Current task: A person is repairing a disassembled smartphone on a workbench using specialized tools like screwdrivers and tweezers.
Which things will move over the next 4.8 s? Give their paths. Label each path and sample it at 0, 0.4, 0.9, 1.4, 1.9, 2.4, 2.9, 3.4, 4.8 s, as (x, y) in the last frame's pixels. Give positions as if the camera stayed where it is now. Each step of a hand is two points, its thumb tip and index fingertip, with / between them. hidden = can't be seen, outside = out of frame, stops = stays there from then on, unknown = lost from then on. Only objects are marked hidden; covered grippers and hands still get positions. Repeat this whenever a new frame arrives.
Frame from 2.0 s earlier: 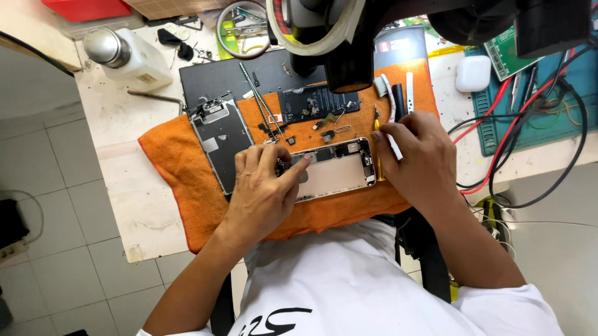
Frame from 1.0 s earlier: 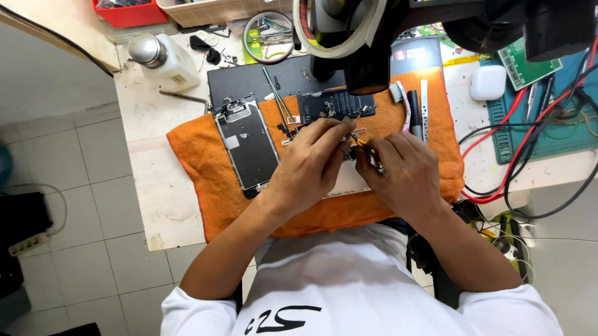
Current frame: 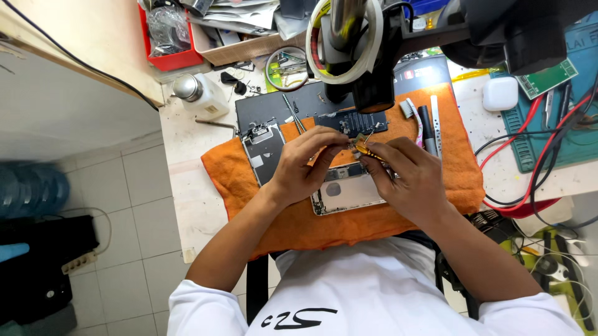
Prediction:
left hand: (337, 144)/(348, 138) (341, 138)/(347, 135) (344, 137)/(349, 133) (346, 136)/(352, 136) (348, 139)/(353, 139) (345, 137)/(349, 140) (347, 142)/(351, 139) (346, 144)/(350, 140) (344, 142)/(347, 125)

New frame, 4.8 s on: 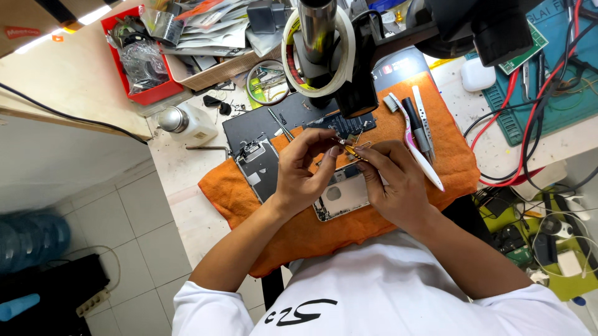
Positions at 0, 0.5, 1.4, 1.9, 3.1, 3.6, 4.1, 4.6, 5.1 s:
tiny metal phone part: (341, 142) (342, 144) (342, 149) (344, 148) (346, 148) (346, 150) (343, 150) stops
left hand: (335, 150)/(335, 133) (336, 148)/(339, 137) (332, 151)/(336, 143) (339, 153)/(342, 148) (340, 151)/(346, 145) (339, 152)/(340, 148) (340, 154)/(340, 148) (339, 152)/(340, 153) (336, 155)/(338, 154)
right hand: (360, 158)/(353, 148) (365, 154)/(355, 154) (372, 151)/(360, 151) (374, 150)/(359, 150) (374, 152)/(359, 151) (375, 152)/(361, 152) (371, 155)/(361, 152) (369, 158)/(358, 156) (369, 159)/(359, 156)

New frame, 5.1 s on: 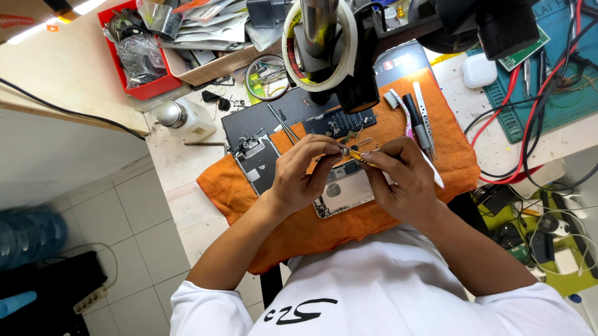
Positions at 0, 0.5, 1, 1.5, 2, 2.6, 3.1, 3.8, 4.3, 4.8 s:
tiny metal phone part: (344, 151) (346, 148) (345, 147) (345, 145) (345, 146) (346, 145) (339, 146) (338, 144) (338, 141) (342, 141)
left hand: (338, 152)/(340, 151) (339, 153)/(344, 151) (339, 150)/(343, 150) (340, 148)/(343, 147) (340, 149)/(343, 147) (334, 144)/(339, 143) (327, 142)/(335, 139) (327, 139)/(334, 141) (329, 139)/(335, 138) (331, 140)/(339, 136)

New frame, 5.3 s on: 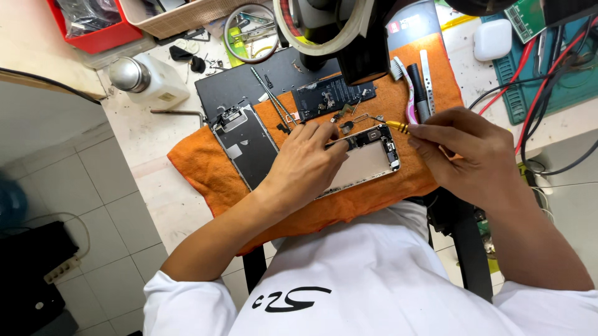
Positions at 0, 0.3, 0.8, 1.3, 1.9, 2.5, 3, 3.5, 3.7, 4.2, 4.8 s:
yellow precision screwdriver: (411, 130) (391, 144) (377, 140) (379, 141) (373, 138) (372, 139) (369, 139) (365, 139) (364, 139) hidden hidden
left hand: (344, 151)/(335, 152) (337, 146)/(332, 155) (332, 148)/(332, 157) stops
right hand: (420, 134)/(413, 132) (396, 146)/(396, 143) (382, 140)/(384, 140) (385, 143)/(389, 142) (378, 141)/(383, 141) (377, 142)/(383, 141) (372, 143)/(380, 142) (371, 143)/(382, 143) (370, 145)/(384, 145) (363, 142)/(379, 140) (370, 135)/(359, 136)

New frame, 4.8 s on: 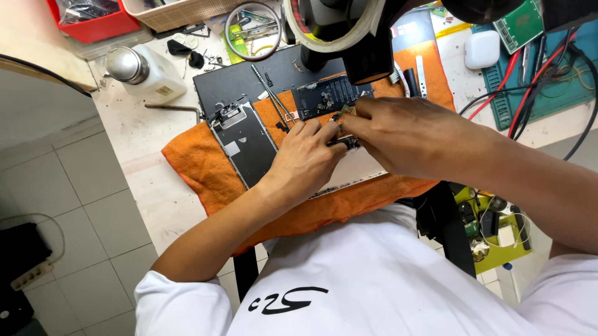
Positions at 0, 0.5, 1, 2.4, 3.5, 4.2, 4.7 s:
yellow precision screwdriver: hidden hidden hidden hidden (417, 122) (398, 134) (383, 137)
right hand: (371, 135)/(360, 135) (369, 130)/(363, 135) (370, 136)/(346, 129) (364, 137)/(343, 131) (407, 120)/(411, 107) (380, 134)/(372, 121) (373, 140)/(365, 126)

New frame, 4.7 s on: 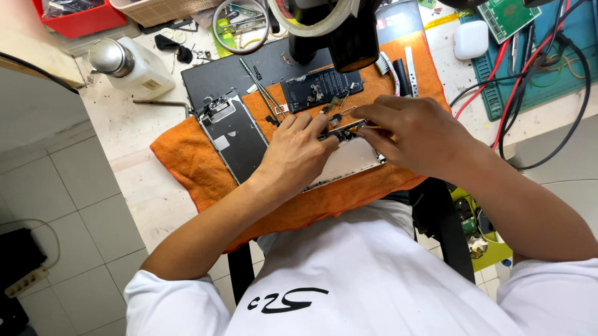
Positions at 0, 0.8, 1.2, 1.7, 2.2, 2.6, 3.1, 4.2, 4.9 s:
yellow precision screwdriver: (372, 127) hidden hidden hidden hidden (344, 125) (351, 122) (359, 121) (378, 103)
left hand: (331, 143)/(329, 146) (333, 142)/(328, 146) (333, 142)/(328, 145) (334, 141)/(333, 142) (334, 147)/(330, 148) (330, 147)/(328, 145) (322, 146)/(329, 147) (314, 139)/(330, 132) (321, 130)/(329, 124)
right hand: (362, 129)/(354, 116) (352, 128)/(364, 132) (355, 128)/(348, 133) (366, 132)/(354, 134) (350, 132)/(347, 121) (351, 128)/(351, 124) (346, 124)/(346, 98) (356, 123)/(348, 99) (369, 110)/(387, 70)

